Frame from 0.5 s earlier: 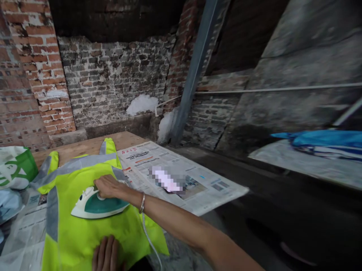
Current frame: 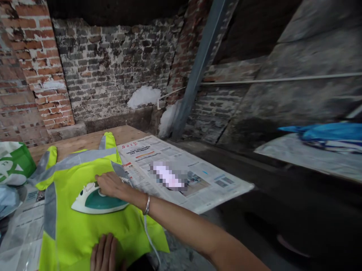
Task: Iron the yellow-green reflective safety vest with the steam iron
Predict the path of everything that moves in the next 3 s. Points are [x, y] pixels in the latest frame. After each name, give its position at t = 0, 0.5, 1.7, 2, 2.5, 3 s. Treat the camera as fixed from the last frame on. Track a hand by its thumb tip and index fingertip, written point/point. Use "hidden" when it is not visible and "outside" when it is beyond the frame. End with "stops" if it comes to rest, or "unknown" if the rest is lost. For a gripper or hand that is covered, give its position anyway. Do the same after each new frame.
white and teal steam iron: [100, 199] [98, 175] [95, 185] [94, 181] [98, 211] [90, 176]
right hand: [101, 188]/[97, 182] [96, 170]/[95, 166] [95, 176]/[94, 172] [91, 176]/[92, 170] [99, 198]/[97, 191] [90, 167]/[89, 164]

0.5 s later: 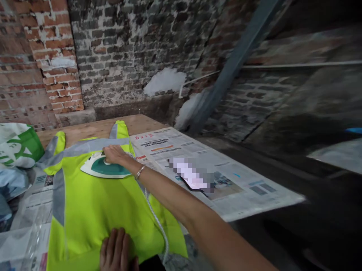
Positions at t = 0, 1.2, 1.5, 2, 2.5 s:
white and teal steam iron: [106, 166] [103, 176] [103, 171] [107, 204] [98, 165]
right hand: [106, 160]/[104, 155] [104, 166]/[102, 162] [99, 166]/[100, 160] [109, 191]/[106, 183] [99, 156]/[97, 153]

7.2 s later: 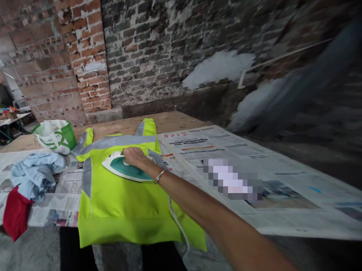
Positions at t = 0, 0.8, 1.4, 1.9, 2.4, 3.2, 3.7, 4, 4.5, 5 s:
white and teal steam iron: [128, 166] [127, 154] [133, 193] [130, 152] [136, 191] [123, 156] [135, 187] [133, 187] [132, 157] [133, 194]
left hand: [112, 249]/[111, 241] [95, 165]/[97, 163] [93, 163]/[96, 162] [94, 161]/[97, 162] [91, 160]/[95, 161] [110, 214]/[96, 194] [110, 213]/[95, 192] [110, 213]/[95, 193] [111, 212]/[96, 191] [111, 212]/[94, 194]
right hand: [127, 158]/[125, 156] [126, 148]/[126, 144] [137, 182]/[133, 177] [131, 147]/[131, 142] [136, 180]/[134, 176] [122, 147]/[122, 145] [135, 177]/[132, 174] [135, 175]/[131, 169] [132, 153]/[132, 147] [134, 182]/[131, 175]

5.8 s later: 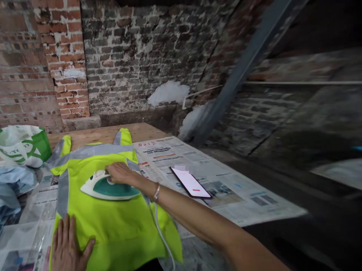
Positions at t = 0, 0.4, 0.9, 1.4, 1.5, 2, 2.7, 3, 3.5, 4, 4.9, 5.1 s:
white and teal steam iron: [110, 187] [109, 211] [100, 166] [115, 199] [118, 208] [113, 196] [112, 167] [114, 208] [110, 163] [114, 211] [104, 185] [116, 206]
left hand: [90, 236]/[72, 214] [90, 236]/[71, 215] [90, 237]/[82, 218] [91, 235]/[73, 216] [88, 235]/[74, 218] [135, 246]/[136, 232] [140, 249]/[137, 236] [140, 247]/[136, 237] [142, 247]/[137, 236] [138, 247]/[135, 237] [136, 245]/[134, 236] [135, 245]/[133, 236]
right hand: [110, 178]/[108, 172] [111, 195]/[106, 189] [100, 155]/[98, 155] [115, 188]/[113, 182] [117, 195]/[115, 189] [114, 184]/[110, 178] [113, 162]/[111, 158] [116, 194]/[112, 188] [110, 156]/[110, 152] [115, 197]/[112, 192] [105, 176]/[104, 172] [115, 194]/[113, 188]

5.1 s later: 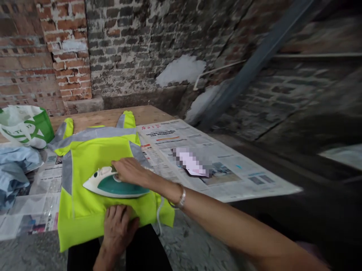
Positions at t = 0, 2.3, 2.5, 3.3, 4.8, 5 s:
white and teal steam iron: [116, 184] [112, 179] [113, 186] [113, 148] [115, 180] [116, 189]
right hand: [115, 173]/[113, 168] [113, 169]/[112, 165] [114, 173]/[111, 167] [114, 143]/[113, 139] [115, 172]/[112, 168] [118, 176]/[114, 171]

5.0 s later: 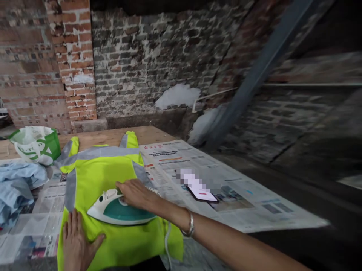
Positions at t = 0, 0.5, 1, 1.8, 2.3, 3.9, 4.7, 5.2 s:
white and teal steam iron: [122, 209] [119, 158] [125, 198] [107, 168] [120, 212] [123, 195] [128, 163] [102, 190]
left hand: [99, 229]/[79, 210] [102, 233]/[83, 207] [101, 231]/[81, 211] [102, 234]/[82, 212] [102, 231]/[80, 210] [126, 212]/[117, 191] [136, 167]/[126, 158] [109, 201]/[99, 189]
right hand: [123, 195]/[119, 189] [119, 152]/[118, 149] [123, 189]/[120, 185] [107, 160]/[106, 157] [122, 198]/[118, 193] [137, 168]/[132, 166] [138, 169]/[135, 164] [136, 170]/[136, 164]

